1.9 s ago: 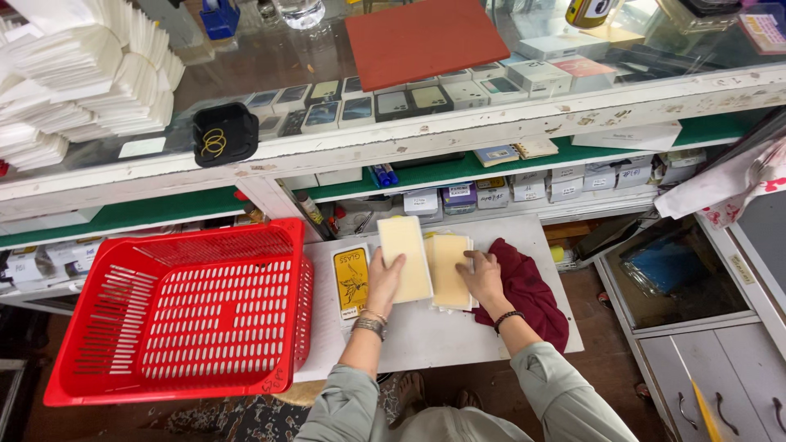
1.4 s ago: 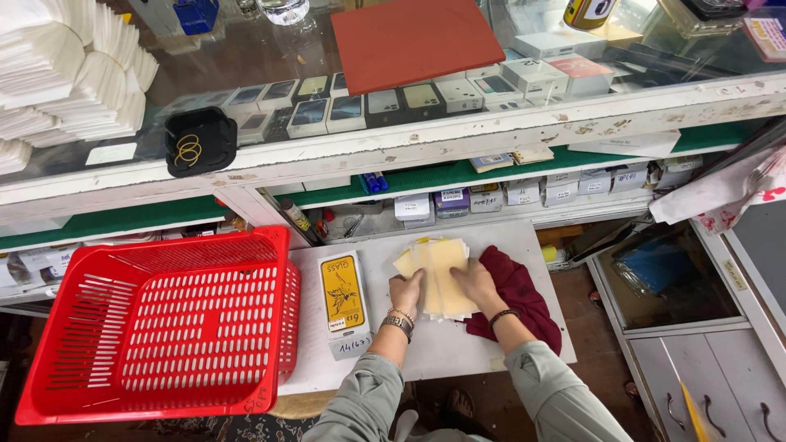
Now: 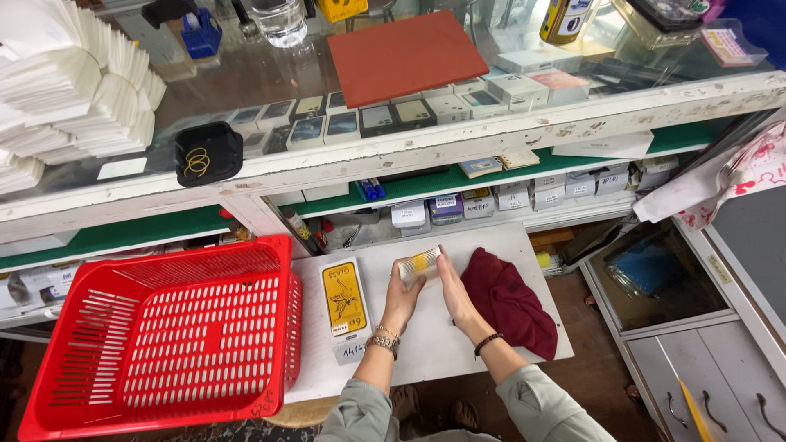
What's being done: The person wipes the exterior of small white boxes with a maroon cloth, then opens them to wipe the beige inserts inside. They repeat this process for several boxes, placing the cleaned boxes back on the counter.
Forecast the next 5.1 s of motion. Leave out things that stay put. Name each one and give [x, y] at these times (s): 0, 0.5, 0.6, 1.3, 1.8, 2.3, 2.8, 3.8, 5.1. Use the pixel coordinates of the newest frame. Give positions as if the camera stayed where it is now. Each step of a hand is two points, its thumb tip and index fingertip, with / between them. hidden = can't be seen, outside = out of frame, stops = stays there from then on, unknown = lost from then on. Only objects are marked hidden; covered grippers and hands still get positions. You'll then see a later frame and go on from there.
stack of pale yellow-beige inserts: [420, 265] [421, 262] [420, 267] [401, 259] [426, 257] [422, 297] [428, 305] [414, 254] hidden
white box with yellow label, marked 14(6.7): [346, 308] [346, 308] [346, 308] [340, 300] [343, 282] [375, 263] [379, 264] [410, 259] [491, 253]
left hand: [426, 274]/[413, 256] [430, 264]/[411, 241] [420, 257]/[409, 239] [330, 309]/[342, 276] [366, 287]/[360, 267] [388, 260]/[386, 253] [393, 275]/[395, 264] [384, 233]/[397, 238] [488, 282]/[471, 238]
right hand: [442, 258]/[442, 248] [433, 265]/[436, 246] [430, 261]/[433, 240] [407, 257]/[405, 256] [432, 255]/[428, 250] [422, 298]/[426, 280] [425, 306]/[431, 264] [421, 253]/[429, 247] [506, 259]/[505, 251]

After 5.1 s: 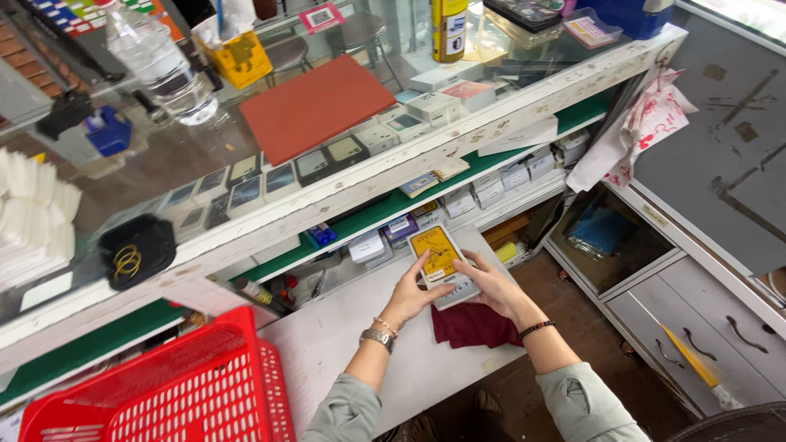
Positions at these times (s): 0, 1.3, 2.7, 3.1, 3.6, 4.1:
white box with yellow label, marked 14(6.7): [441, 263] [450, 227] [451, 224] [435, 222] [424, 219] [425, 218]
left hand: [451, 289]/[426, 252] [410, 243]/[411, 244] [414, 223]/[408, 225] [409, 232]/[401, 222] [414, 241]/[399, 236] [439, 230]/[436, 221]
right hand: [460, 262]/[460, 254] [455, 227]/[450, 230] [459, 224]/[456, 220] [433, 208]/[435, 204] [427, 216]/[429, 208] [455, 206]/[451, 204]

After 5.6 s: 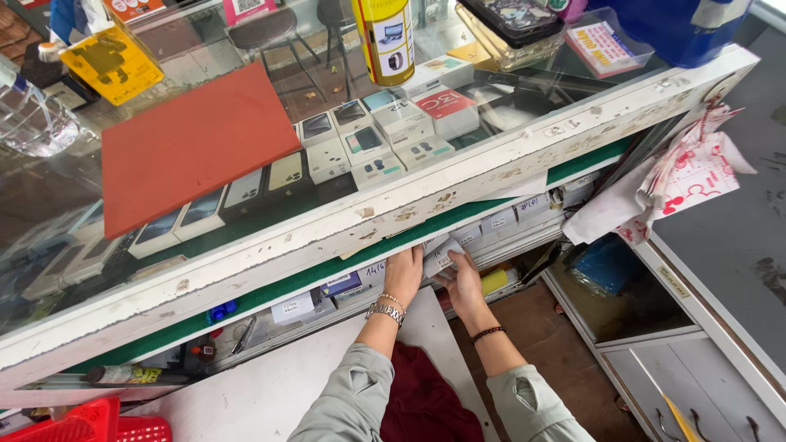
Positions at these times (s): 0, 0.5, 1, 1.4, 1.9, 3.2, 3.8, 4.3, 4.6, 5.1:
white box with yellow label, two handwritten lines: [437, 249] [443, 256] [432, 284] [329, 331] [278, 341] [225, 428] stops
white box with yellow label, short handwritten mark: [448, 259] [466, 285] [470, 345] [381, 392] hidden [283, 322] [271, 328] [223, 335] [285, 336] [322, 302]
maroon cloth: [426, 399] [426, 399] [426, 399] [426, 399] [426, 399] [426, 399] [426, 399] [426, 399] [423, 396] [318, 385]
left hand: [421, 242]/[417, 237] [441, 269]/[433, 243] [443, 317]/[440, 288] [342, 368]/[341, 340] [330, 357]/[277, 338] [246, 333]/[279, 319] [259, 360]/[239, 329] [206, 361]/[189, 357] [266, 353]/[259, 341] [341, 342]/[306, 312]
right hand: [450, 250]/[447, 239] [475, 277]/[466, 268] [485, 337]/[477, 323] [393, 378]/[386, 367] [323, 407]/[335, 369] [363, 295]/[350, 296] [341, 332]/[311, 326] [352, 349]/[350, 341] [352, 357]/[373, 321] [345, 328]/[354, 295]

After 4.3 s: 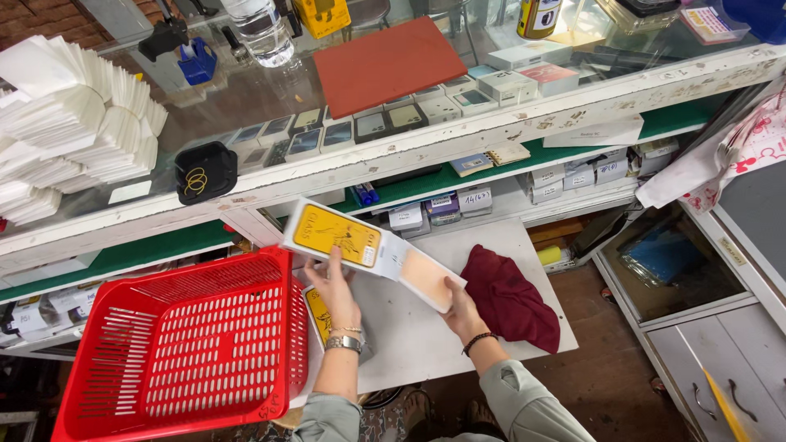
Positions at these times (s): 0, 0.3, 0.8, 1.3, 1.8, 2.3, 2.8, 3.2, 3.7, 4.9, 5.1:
white box with yellow label, short handwritten mark: [345, 239] [389, 251] [423, 230] [464, 246] [492, 263] [473, 243] [464, 228] [453, 234] [454, 246] [449, 243] [477, 273]
stack of peach-beige inserts with white edges: [427, 277] [408, 283] stops
maroon cloth: [512, 297] [514, 299] [458, 253] [533, 271] [541, 249] [542, 282] [501, 257] [529, 258] [536, 277] [503, 276] [526, 250]
left hand: [336, 253]/[315, 254] [377, 259]/[364, 254] [436, 261]/[405, 237] [464, 270]/[434, 232] [486, 284]/[462, 247] [460, 248]/[433, 227] [447, 218]/[441, 214] [445, 221]/[447, 220] [401, 228]/[421, 230] [409, 233]/[408, 229] [420, 236]/[439, 235]
right hand: [444, 269]/[437, 267] [440, 278]/[459, 254] [455, 239]/[465, 215] [549, 241]/[547, 236] [533, 213]/[536, 207] [548, 247]/[539, 246] [486, 254]/[488, 234] [490, 257]/[490, 236] [538, 274]/[543, 249] [492, 261]/[492, 239] [530, 228]/[516, 218]

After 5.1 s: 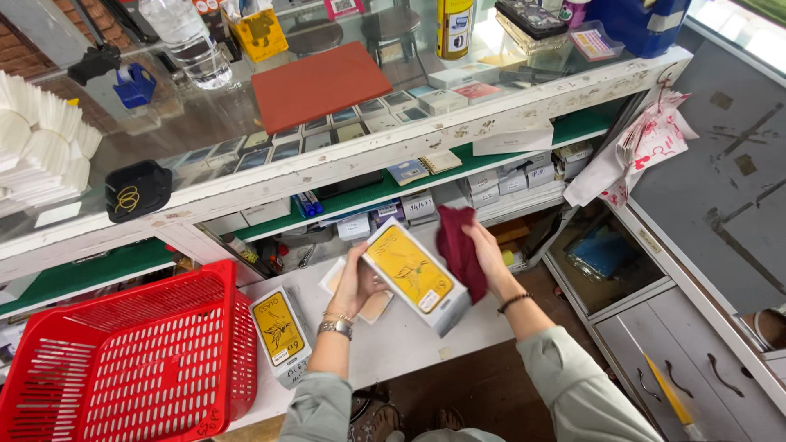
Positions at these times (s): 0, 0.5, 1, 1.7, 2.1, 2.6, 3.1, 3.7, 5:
white box with yellow label, short handwritten mark: [414, 275] [387, 265] [404, 270] [347, 277] [302, 298] [273, 321] stops
stack of peach-beige inserts with white edges: [357, 290] [357, 290] [357, 290] [357, 290] [357, 290] [350, 287] [353, 292] [373, 255] [335, 248]
maroon cloth: [461, 250] [448, 296] [464, 314] [464, 314] [464, 314] [464, 314] [464, 314] [457, 318] [377, 270]
left hand: [363, 245]/[384, 243] [342, 229]/[345, 234] [367, 227]/[362, 236] [319, 271]/[315, 277] [276, 296]/[260, 292] [326, 285]/[325, 277] [362, 281]/[362, 288] [388, 274]/[382, 267] [338, 238]/[358, 231]
right hand: [466, 231]/[455, 223] [438, 267]/[427, 265] [426, 286]/[427, 259] [373, 283]/[378, 270] [331, 306]/[338, 291] [357, 303]/[381, 266] [363, 303]/[387, 283] [443, 294]/[449, 278] [393, 294]/[384, 271]

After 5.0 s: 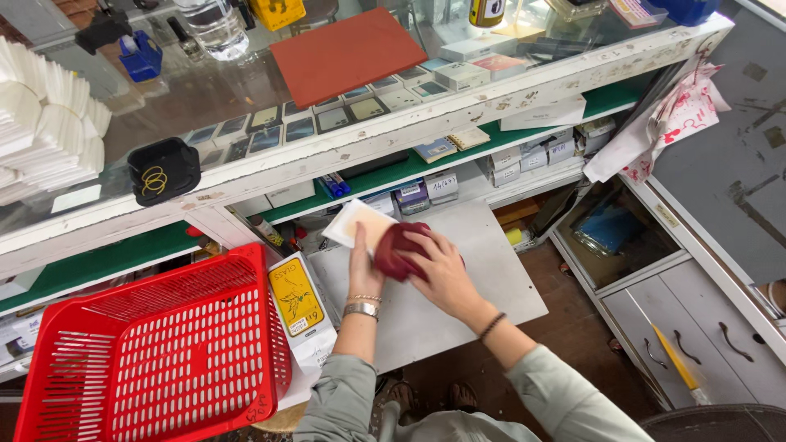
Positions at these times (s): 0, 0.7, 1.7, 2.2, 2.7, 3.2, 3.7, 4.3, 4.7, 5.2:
stack of peach-beige inserts with white edges: [365, 228] [390, 222] [375, 253] [373, 255] [369, 261] [363, 261] [362, 264] [371, 255] [376, 251] [378, 250]
maroon cloth: [407, 250] [459, 269] stops
left hand: [358, 218]/[377, 212] [389, 217]/[387, 210] [412, 275]/[360, 238] [406, 269]/[363, 242] [400, 272]/[362, 248] [389, 267]/[353, 245] [340, 248]/[369, 239] [370, 249]/[375, 234] [402, 258]/[380, 225] [411, 264]/[373, 231]
right hand: [420, 275]/[410, 251] [432, 235]/[416, 229] [382, 271]/[382, 241] [394, 249]/[388, 248] [394, 261]/[390, 256] [409, 235]/[409, 237] [430, 226]/[425, 222] [423, 243]/[432, 234] [405, 267]/[401, 260] [377, 280]/[384, 239]

